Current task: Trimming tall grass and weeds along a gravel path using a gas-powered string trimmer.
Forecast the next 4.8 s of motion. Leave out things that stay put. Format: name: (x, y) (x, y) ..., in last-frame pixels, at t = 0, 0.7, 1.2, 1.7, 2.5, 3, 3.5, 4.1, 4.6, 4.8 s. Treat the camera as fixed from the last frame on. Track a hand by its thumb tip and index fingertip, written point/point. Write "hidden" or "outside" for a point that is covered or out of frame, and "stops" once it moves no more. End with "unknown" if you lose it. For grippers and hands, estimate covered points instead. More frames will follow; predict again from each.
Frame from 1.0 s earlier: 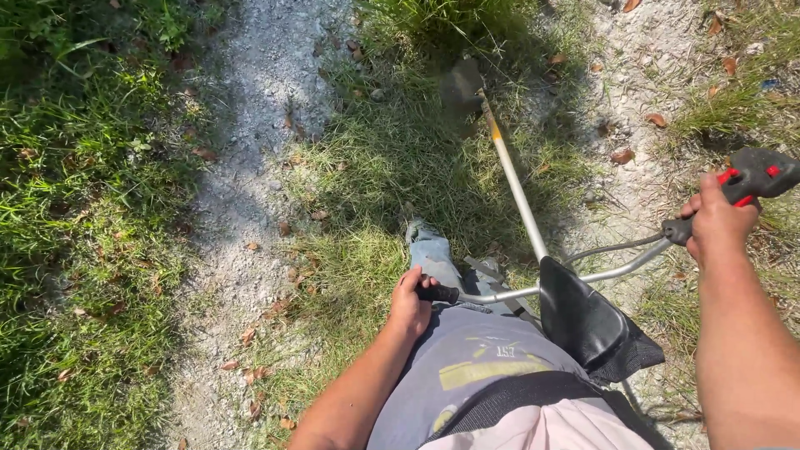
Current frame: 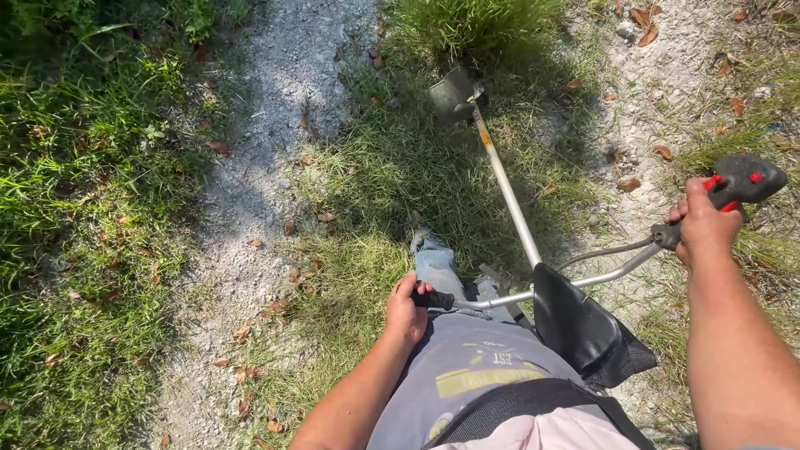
gas-powered string trimmer: (530, 250) (584, 272) (549, 227) (512, 198) (564, 227) (548, 224) (511, 208) (517, 197) (553, 212) (557, 209)
left hand: (414, 272)/(411, 282) (458, 254)/(452, 264) (428, 234)/(424, 244) (398, 237)/(398, 246) (440, 226)/(436, 237) (427, 236)/(423, 247) (397, 248)/(398, 257) (400, 219)/(397, 232) (438, 184)/(430, 197) (443, 180)/(435, 193)
right hand: (687, 182)/(693, 186) (772, 274)/(780, 280) (723, 183)/(739, 195) (655, 107)/(661, 115) (751, 187)/(766, 201) (718, 169)/(725, 176) (645, 122)/(647, 129) (673, 129)/(681, 137) (741, 228)/(753, 242) (741, 226)/(751, 243)

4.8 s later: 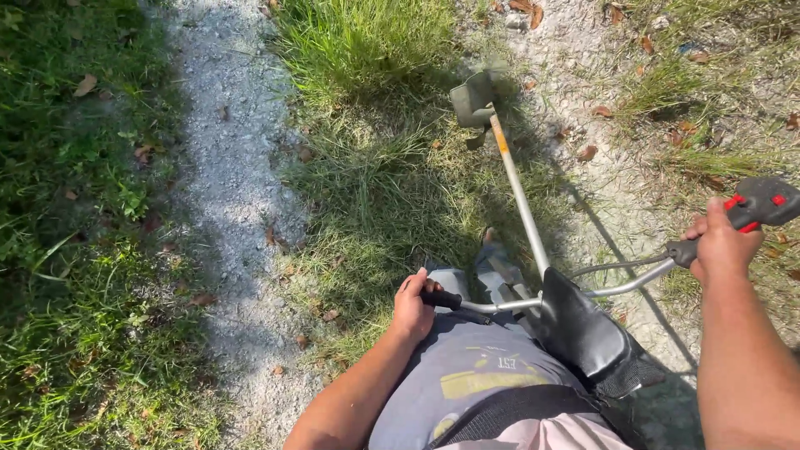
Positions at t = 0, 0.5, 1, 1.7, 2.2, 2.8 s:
gas-powered string trimmer: (539, 254) (522, 231) (493, 229) (549, 206) (571, 195) (506, 178)
left hand: (424, 270)/(422, 286) (414, 283)/(417, 300) (403, 313)/(408, 321) (440, 262)/(439, 274) (456, 232)/(453, 244) (408, 242)/(410, 257)
right hand: (711, 201)/(728, 212) (643, 128)/(652, 130) (568, 110)/(571, 111) (668, 111)/(679, 112) (723, 122)/(731, 125) (619, 63)/(634, 69)

